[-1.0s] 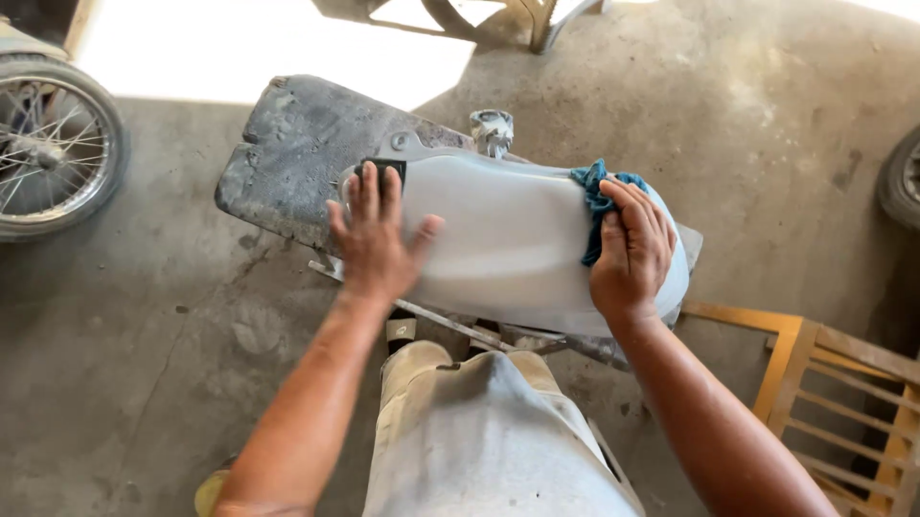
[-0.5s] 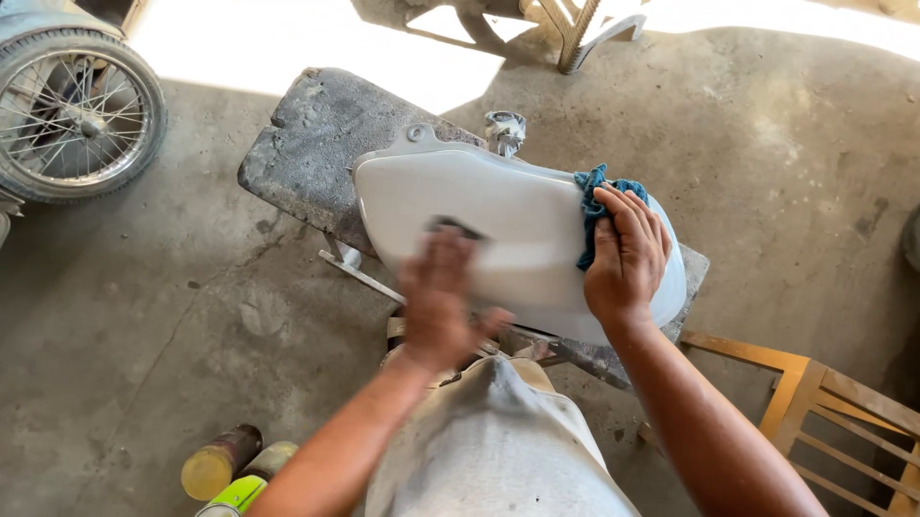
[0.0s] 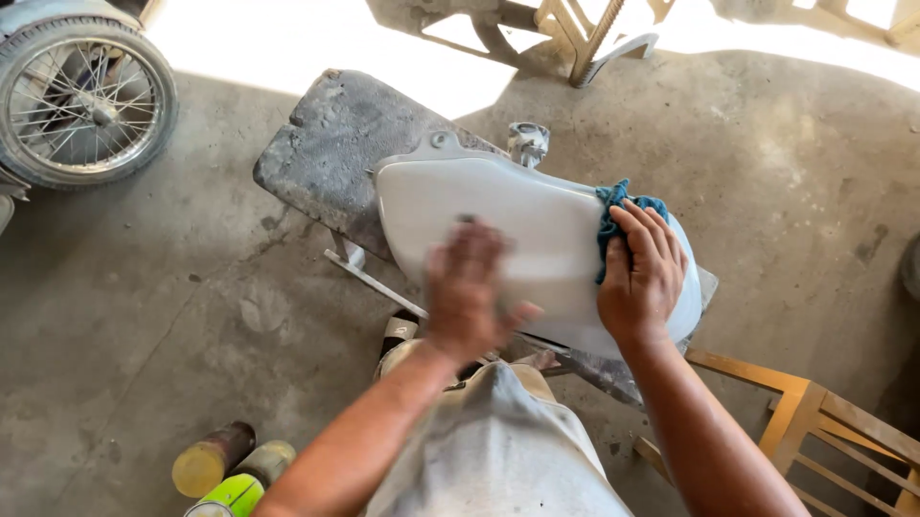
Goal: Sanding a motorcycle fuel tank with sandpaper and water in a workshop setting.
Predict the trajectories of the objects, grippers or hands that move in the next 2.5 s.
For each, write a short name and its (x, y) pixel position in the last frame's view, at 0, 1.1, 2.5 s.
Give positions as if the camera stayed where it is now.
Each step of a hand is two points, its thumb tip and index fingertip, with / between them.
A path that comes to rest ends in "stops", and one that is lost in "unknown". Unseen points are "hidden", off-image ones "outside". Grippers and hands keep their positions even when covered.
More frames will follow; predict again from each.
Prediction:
small dark sandpaper piece: (469, 227) (308, 163) (542, 246)
teal cloth rag: (618, 218) (372, 197) (631, 243)
left hand: (538, 310)/(506, 233) (282, 148)/(301, 167) (541, 295)/(553, 255)
right hand: (616, 241)/(616, 212) (370, 246)/(354, 208) (618, 276)/(636, 252)

